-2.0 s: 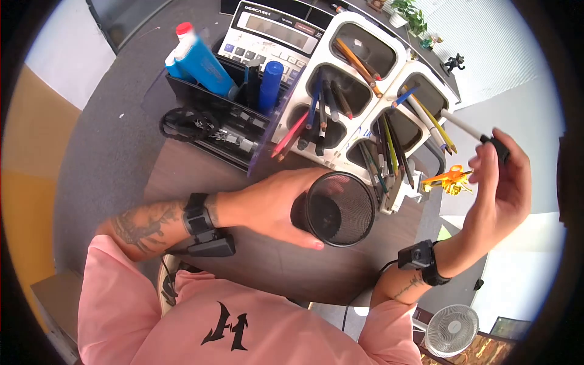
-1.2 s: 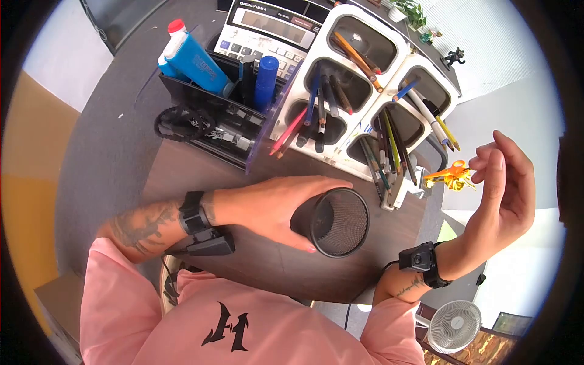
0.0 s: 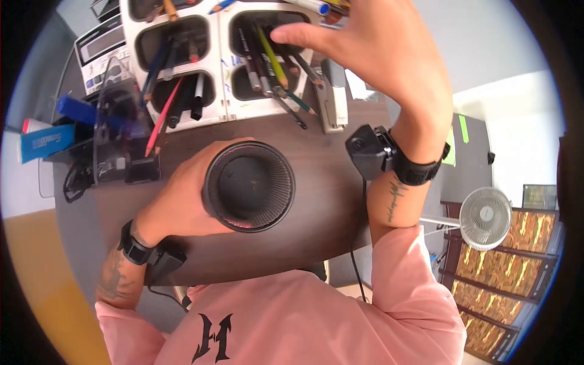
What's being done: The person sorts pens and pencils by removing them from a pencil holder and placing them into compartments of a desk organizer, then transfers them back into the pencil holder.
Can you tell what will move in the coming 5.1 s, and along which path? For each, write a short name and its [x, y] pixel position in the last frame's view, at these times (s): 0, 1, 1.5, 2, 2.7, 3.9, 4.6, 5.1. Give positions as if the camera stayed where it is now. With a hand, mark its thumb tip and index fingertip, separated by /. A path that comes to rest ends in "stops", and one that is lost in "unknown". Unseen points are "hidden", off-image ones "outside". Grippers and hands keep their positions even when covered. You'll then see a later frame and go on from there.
black mesh pencil holder: [248, 186] [243, 178] [248, 175] [244, 177] [250, 179] [223, 167] [238, 163] [229, 149]
bunch of yellow pencils: [334, 5] [228, 181] [193, 202] stops
blue-tipped white marker and blue pencil: [301, 5] [301, 5] [301, 5] outside [248, 171] stops
bunch of dark pens with lime pencil: [269, 59] [269, 59] [269, 59] [269, 59] [269, 59] [269, 59] [257, 67] [260, 24]
left hand: [246, 225]/[251, 146] [244, 220]/[236, 138] [241, 215]/[234, 129] [240, 216]/[230, 133] [241, 217]/[235, 135] [236, 207]/[219, 129] [242, 214]/[230, 128] [239, 200]/[217, 113]
right hand: [294, 31]/outside [371, 208]/[402, 196] outside outside outside [282, 146]/[256, 105] [275, 80]/[244, 47] [251, 37]/[243, 20]

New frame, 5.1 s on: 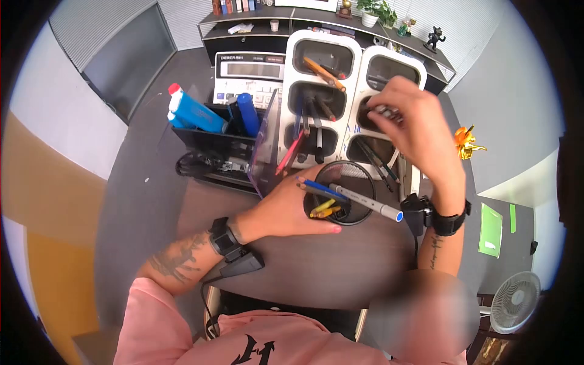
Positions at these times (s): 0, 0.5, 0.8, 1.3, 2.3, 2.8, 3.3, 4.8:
bunch of dark pens with lime pencil: [385, 112] [404, 170] [385, 196] [351, 202] stops
bunch of dark green and gray pencils: [378, 164] [378, 164] [378, 164] [378, 164] [358, 153] [406, 151] [394, 185] [350, 206]
right hand: [378, 119]/[376, 106] [409, 181]/[411, 159] [393, 202]/[387, 184] [390, 161]/[383, 122] [379, 179]/[361, 157] [410, 151]/[409, 145] [399, 179]/[397, 182] [330, 76]/[330, 66]

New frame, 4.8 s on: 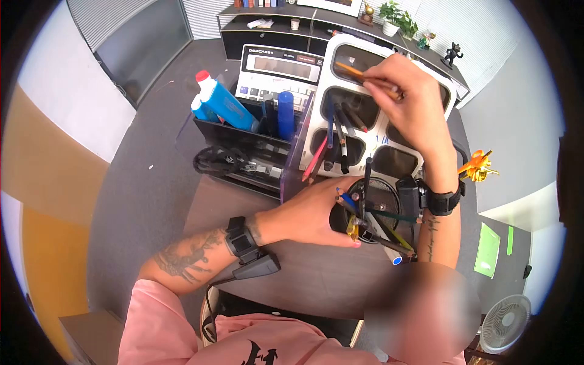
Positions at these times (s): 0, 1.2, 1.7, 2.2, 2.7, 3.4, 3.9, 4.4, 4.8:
black mesh pencil holder: [367, 211] [364, 212] [364, 226] [367, 229] [368, 220] [350, 219] [378, 215] [388, 223] [399, 234]
bunch of orange and brown pencils: [370, 80] [379, 268] [379, 268] [379, 268] [379, 268] [379, 268] [379, 268] hidden hidden
bunch of blue, gray and brown pencils: [341, 120] [341, 120] [341, 125] [357, 122] [453, 144] [383, 200] [424, 232] stops
left hand: [350, 245]/[366, 181] [350, 244]/[365, 181] [345, 258]/[365, 203] [348, 259]/[366, 205] [350, 253]/[367, 194] [341, 249]/[351, 212] [351, 243]/[361, 205] [333, 219]/[328, 180] [333, 187]/[315, 144]
right hand: [369, 86]/[370, 76] [411, 153]/[400, 112] [355, 141]/[339, 113] [353, 127]/[347, 114] [462, 143]/[462, 132] [382, 213]/[383, 195] [376, 267]/[404, 178] [370, 244]/[394, 188] [383, 250]/[407, 200]

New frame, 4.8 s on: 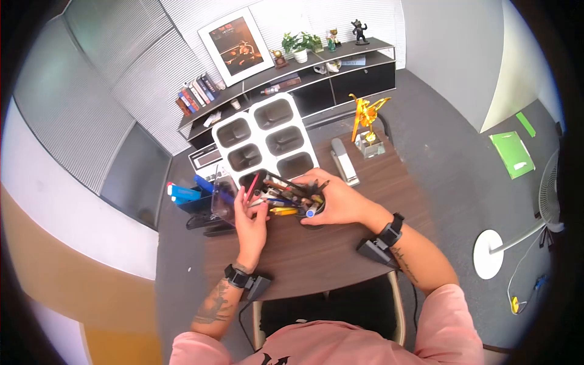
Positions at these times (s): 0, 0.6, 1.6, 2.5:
bunch of pink pencils and black markers: [254, 187] [261, 189] [290, 181] [284, 180]
left hand: [264, 204]/[242, 187] [270, 195]/[258, 178] [290, 189]/[288, 168] [236, 186]/[235, 181]
right hand: [305, 221]/[295, 182] [306, 224]/[292, 183] [306, 227]/[300, 156] [306, 226]/[298, 161]

